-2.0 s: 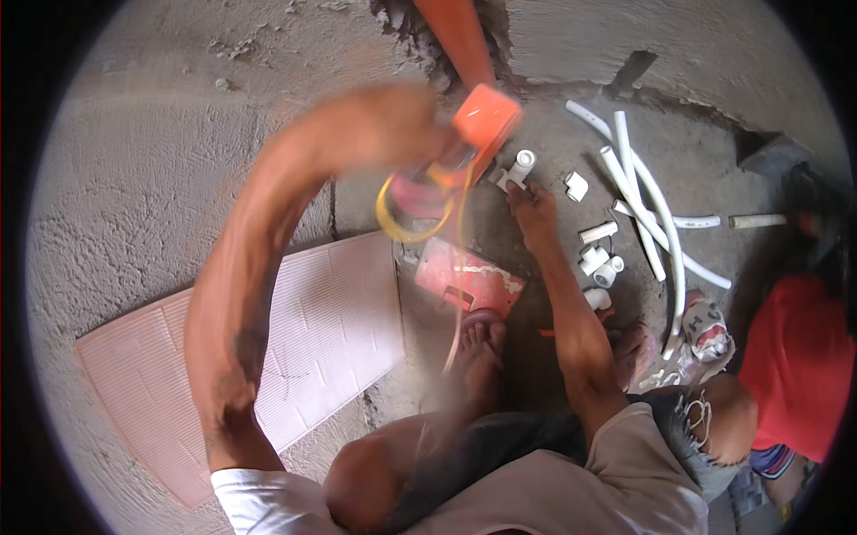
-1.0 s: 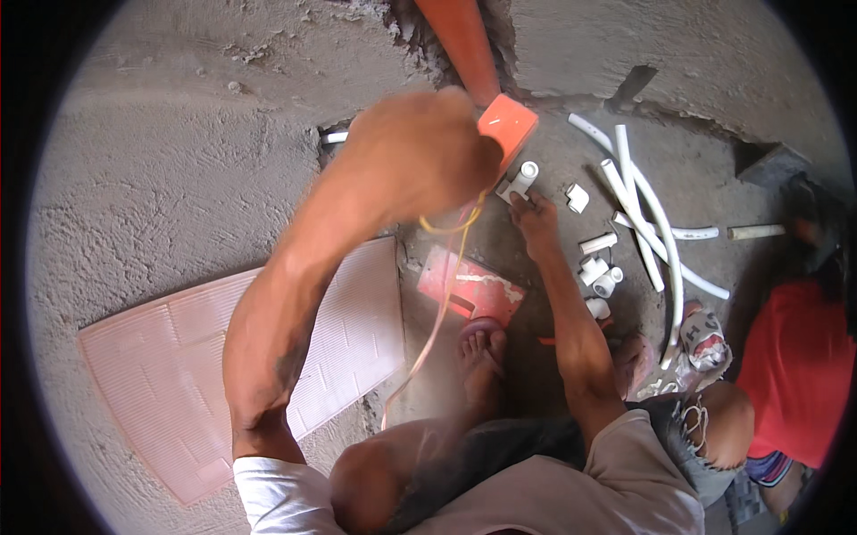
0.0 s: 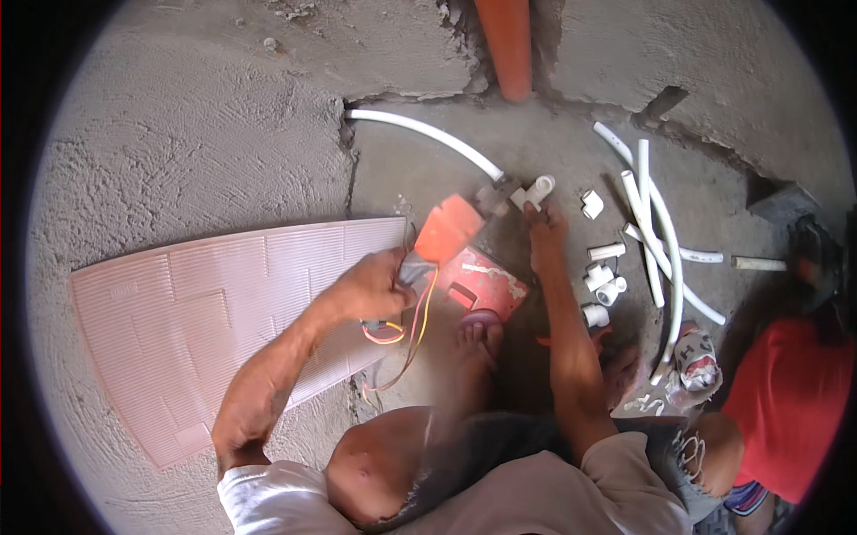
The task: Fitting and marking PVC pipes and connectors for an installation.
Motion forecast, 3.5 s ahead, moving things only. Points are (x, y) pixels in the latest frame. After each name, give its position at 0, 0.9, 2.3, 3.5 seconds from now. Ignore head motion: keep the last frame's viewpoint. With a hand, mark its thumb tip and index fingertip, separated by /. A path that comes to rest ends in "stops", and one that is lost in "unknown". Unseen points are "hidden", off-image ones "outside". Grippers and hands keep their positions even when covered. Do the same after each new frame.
orange pipe fusion welder: (451, 229) (482, 288) (431, 267) (430, 267)
white tee fitting with elbow: (532, 195) (572, 210) (575, 207) (540, 197)
left hand: (407, 294)/(410, 276) (447, 340)/(445, 316) (442, 311)/(425, 308) (477, 167)/(487, 165)
right hand: (524, 207)/(525, 209) (571, 220)/(566, 225) (568, 216)/(568, 218) (536, 211)/(537, 206)

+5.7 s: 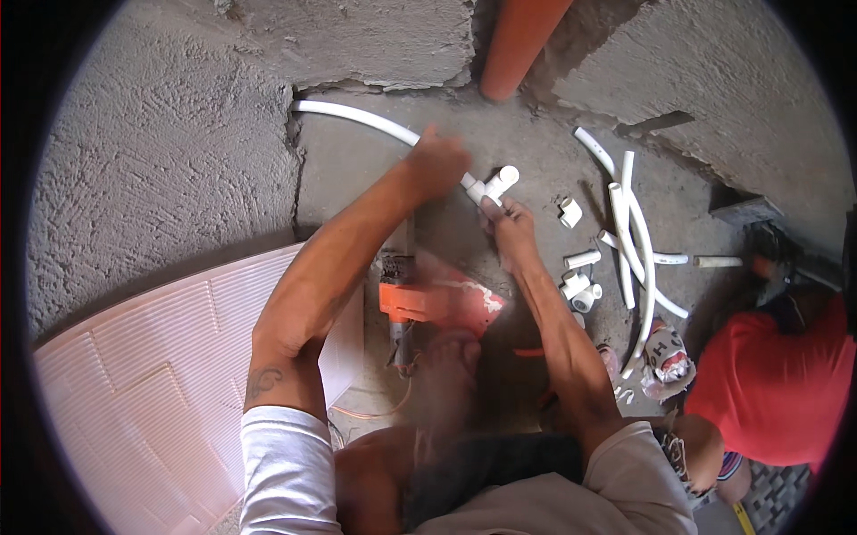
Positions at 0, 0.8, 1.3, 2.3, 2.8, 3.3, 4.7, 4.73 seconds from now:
white tee fitting with elbow: (491, 189) (494, 184) (509, 149) (509, 140) (510, 136) (503, 161) (492, 190) (500, 192)
long white pipe: (388, 127) (391, 125) (397, 111) (398, 102) (398, 102) (397, 113) (395, 134) (402, 134)
left hand: (455, 168)/(455, 170) (451, 162)/(460, 154) (462, 144)/(476, 125) (460, 127)/(471, 118) (463, 123)/(475, 114) (457, 141)/(468, 132) (371, 128)/(352, 121) (374, 127)/(355, 120)
right hand: (485, 199)/(483, 205) (488, 203)/(505, 196) (511, 172)/(521, 163) (501, 161)/(519, 160) (504, 156)/(520, 152) (494, 178)/(511, 175) (483, 210)/(503, 202) (486, 212)/(505, 204)

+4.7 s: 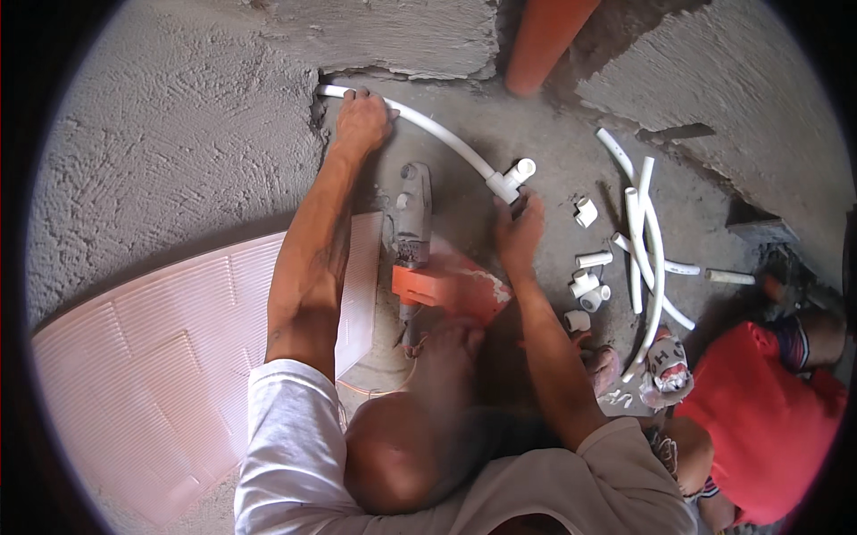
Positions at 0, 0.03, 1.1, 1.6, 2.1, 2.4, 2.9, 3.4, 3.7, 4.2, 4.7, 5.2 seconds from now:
orange pipe fusion welder: (412, 262) (412, 262) (412, 262) (412, 262) (412, 262) (412, 262) (412, 262) (408, 254) (383, 283) (395, 389) (392, 520) (400, 474)
red metal base plate: (462, 282) (462, 282) (462, 282) (462, 282) (462, 282) (462, 282) (462, 282) (462, 282) (462, 282) (464, 293) (445, 327) (408, 420)
white tee fitting with elbow: (509, 182) (517, 184) (502, 190) (505, 188) (501, 188) (502, 191) (504, 201) stops
long white pipe: (418, 119) (425, 120) (415, 119) (415, 117) (410, 114) (411, 116) (425, 139) stops
left hand: (394, 112)/(375, 104) (397, 111)/(379, 104) (458, 141)/(458, 139) (459, 160)/(469, 155) (455, 159)/(467, 154) (456, 160)/(469, 152) (392, 272)/(380, 252) (422, 305)/(393, 291) (394, 338)/(364, 327) (409, 443)/(391, 434) outside (432, 515)/(424, 506)
right hand: (500, 200)/(519, 194) (502, 202)/(522, 196) (498, 205)/(511, 207) (496, 205)/(504, 199) (498, 204)/(497, 199) (495, 205)/(493, 200) (534, 200)/(542, 198) (566, 92)/(560, 75) (582, 98)/(571, 70) (471, 265)/(462, 246) (456, 316)/(431, 304) (427, 376)/(402, 363)

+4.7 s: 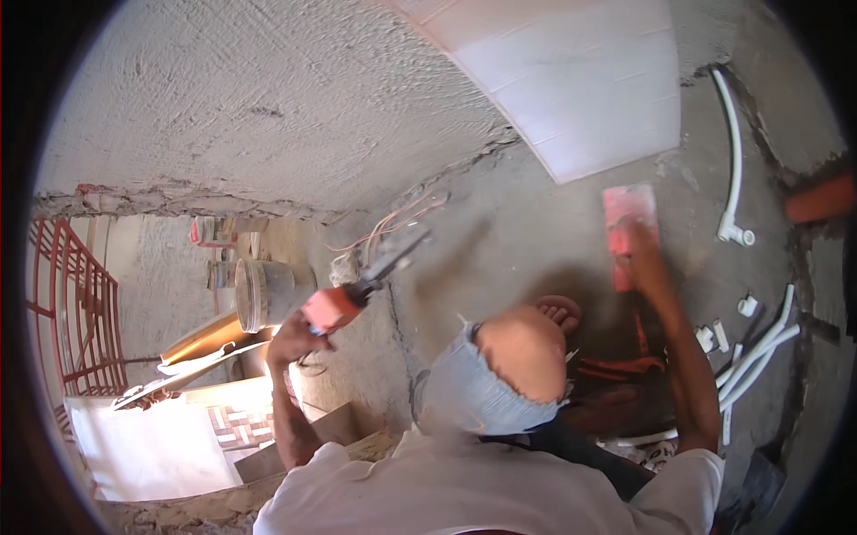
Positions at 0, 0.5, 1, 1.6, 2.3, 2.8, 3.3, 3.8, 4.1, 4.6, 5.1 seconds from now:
orange pipe fusion welder: (348, 298) (400, 281) (476, 250) (439, 262) (452, 266) (478, 231) (481, 239) (470, 234) (475, 231) (494, 229) (494, 229)
red metal base plate: (631, 234) (531, 247) (529, 244) (510, 246) stops
left hand: (334, 350)/(329, 317) (380, 336)/(383, 325) (445, 292)/(450, 282) (424, 302)/(415, 287) (425, 300)/(414, 284) (454, 262)/(443, 242) (454, 270)/(446, 249) (440, 258)/(434, 237) (449, 259)/(442, 233) (452, 222)/(448, 191) (767, 167)/(766, 112)
right hand: (620, 248)/(622, 220) (546, 253)/(547, 224) (557, 278)/(577, 255) (548, 281)/(563, 262) (561, 287)/(573, 271) (557, 287)/(569, 271) (541, 291)/(556, 271) (515, 291)/(529, 269) (531, 289)/(537, 275) (834, 256)/(828, 238) unknown

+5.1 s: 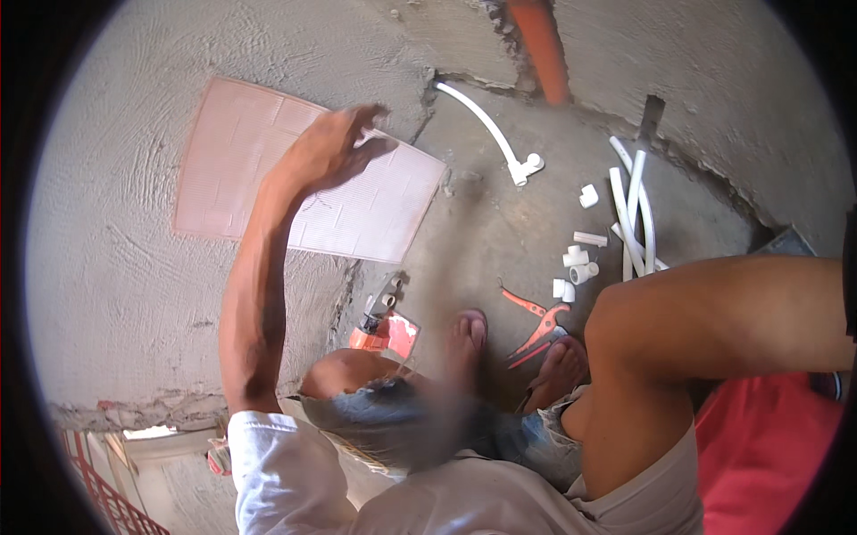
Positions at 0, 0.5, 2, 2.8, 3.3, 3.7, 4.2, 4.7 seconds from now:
white tee fitting with elbow: (525, 170) (525, 170) (543, 164) (559, 140) (563, 135) stops
long white pipe: (486, 116) (486, 116) (494, 116) (501, 104) stops
left hand: (389, 141)/(378, 112) (437, 142)/(434, 118) (506, 118)/(511, 135) (513, 101)/(520, 115) stops
right hand: (577, 33)/(574, 18) (655, 29)/(659, 11) (534, 181)/(548, 177) (561, 159)/(572, 152) (564, 154)/(574, 147) (568, 149)/(579, 142) stops

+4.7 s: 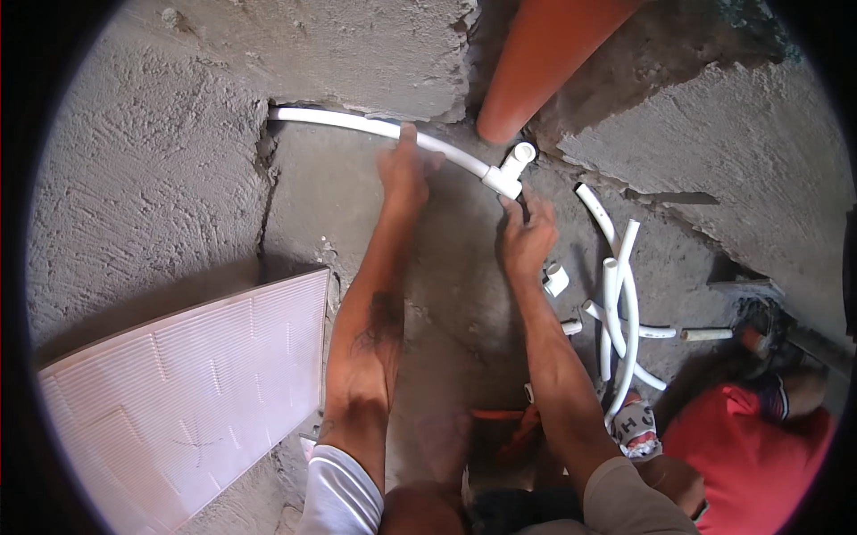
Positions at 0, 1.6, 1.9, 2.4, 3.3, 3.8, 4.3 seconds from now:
left hand: (407, 122)/(422, 141) (415, 155)/(383, 133) (408, 145)/(388, 119) (390, 154)/(383, 125) (439, 158)/(393, 120) (501, 193)/(465, 147) (499, 261)/(490, 229)

